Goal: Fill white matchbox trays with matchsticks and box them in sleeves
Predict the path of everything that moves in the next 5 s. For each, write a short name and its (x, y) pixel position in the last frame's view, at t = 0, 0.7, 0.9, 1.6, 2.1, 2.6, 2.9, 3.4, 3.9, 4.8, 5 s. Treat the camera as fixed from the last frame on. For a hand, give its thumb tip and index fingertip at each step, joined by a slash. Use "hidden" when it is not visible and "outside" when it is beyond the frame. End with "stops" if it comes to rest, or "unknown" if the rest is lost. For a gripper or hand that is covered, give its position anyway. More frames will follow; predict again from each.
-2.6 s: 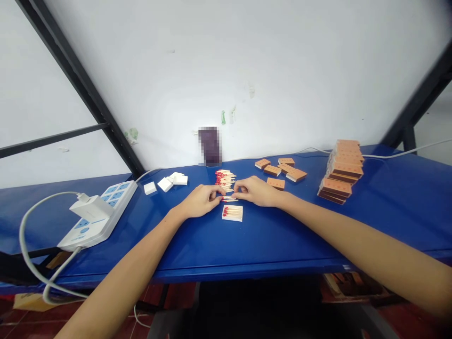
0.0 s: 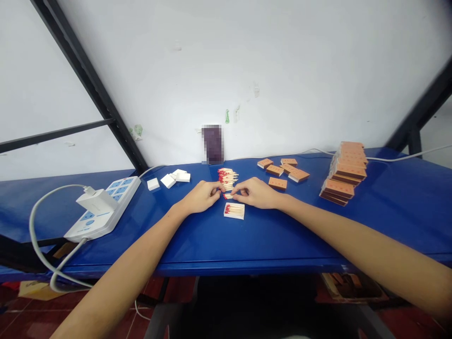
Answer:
right hand: (234, 198)/(232, 198) (234, 193)/(229, 193) (239, 191)/(228, 192) (241, 192)/(230, 194) (239, 192)/(228, 190) (238, 192)/(228, 192) (239, 193)/(229, 192) (239, 192)/(233, 196) (241, 192)/(228, 188) (240, 192)/(228, 191) (240, 192)/(226, 192)

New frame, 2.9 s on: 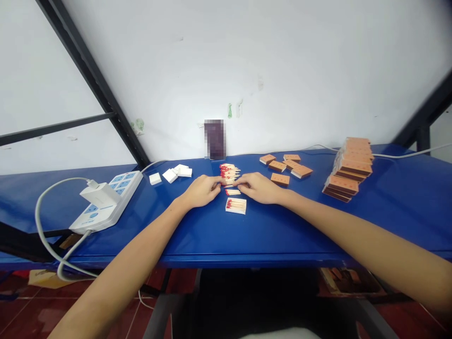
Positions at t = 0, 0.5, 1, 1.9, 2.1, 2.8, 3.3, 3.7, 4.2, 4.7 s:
left hand: (220, 187)/(227, 186) (221, 188)/(227, 190) (220, 186)/(226, 188) (220, 189)/(231, 187) (221, 189)/(232, 188) (226, 191)/(231, 192) (234, 192)/(231, 190) stops
right hand: (241, 188)/(231, 187) (241, 187)/(235, 191) (243, 187)/(230, 184) (243, 187)/(230, 186) (242, 188)/(228, 187) (234, 195)/(234, 193) stops

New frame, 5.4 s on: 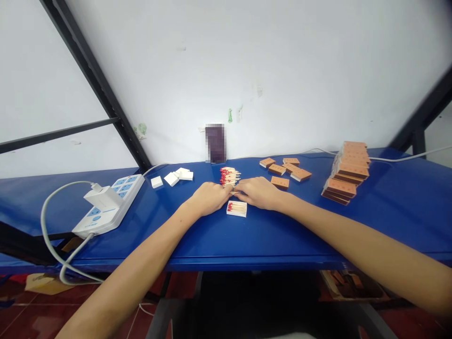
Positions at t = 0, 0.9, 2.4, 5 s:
small bunch of red-tipped matchsticks: (232, 192) (236, 203) hidden hidden
left hand: (232, 195)/(226, 193) (236, 205)/(235, 207) (233, 200)/(226, 204) (258, 277)/(294, 244)
right hand: (234, 194)/(239, 195) (237, 208)/(248, 212) (240, 200)/(238, 202) (244, 190)/(235, 192)

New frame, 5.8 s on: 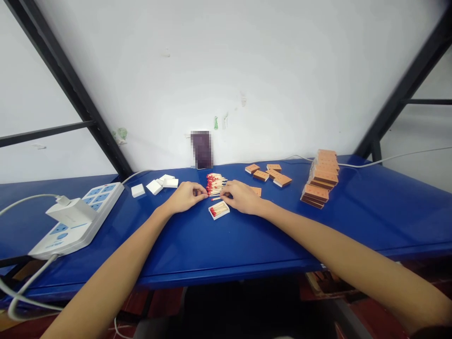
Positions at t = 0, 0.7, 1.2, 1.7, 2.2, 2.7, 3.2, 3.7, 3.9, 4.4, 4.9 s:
left hand: (209, 196)/(208, 198) (210, 198)/(209, 200) (211, 199)/(210, 199) (207, 199)/(210, 200) (205, 199)/(212, 195) (205, 199)/(210, 197) (205, 200)/(211, 198) (205, 200)/(210, 199) (206, 201)/(210, 200) (215, 201)/(212, 204) (216, 201)/(211, 204)

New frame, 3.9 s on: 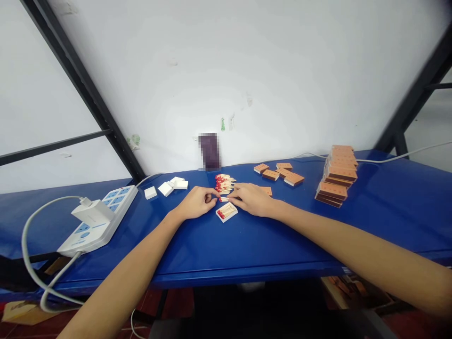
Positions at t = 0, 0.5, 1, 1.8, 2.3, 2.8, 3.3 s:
left hand: (215, 200)/(220, 200) (225, 200)/(221, 203) (225, 200)/(221, 203) (224, 198)/(221, 202) (223, 210)/(219, 212) (230, 220)/(219, 210) (227, 211)/(220, 206)
right hand: (229, 199)/(228, 201) (228, 199)/(229, 201) (229, 198)/(231, 200) (229, 198)/(233, 200) (231, 207)/(233, 211) (232, 206)/(229, 207) (231, 205)/(225, 206)

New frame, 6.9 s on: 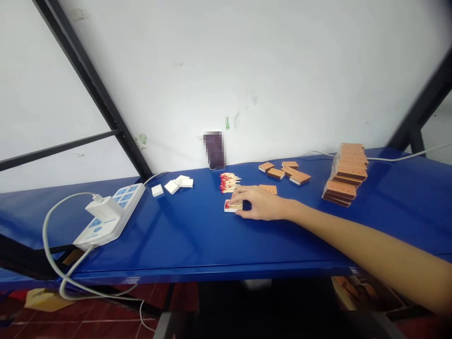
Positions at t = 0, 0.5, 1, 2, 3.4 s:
orange matchbox sleeve: (268, 189) (263, 192) (258, 196) (254, 205) (243, 199)
right hand: (239, 211)/(228, 207) (246, 194)/(248, 192) (259, 204)/(255, 195) (256, 215)/(240, 201) (240, 207)/(234, 201)

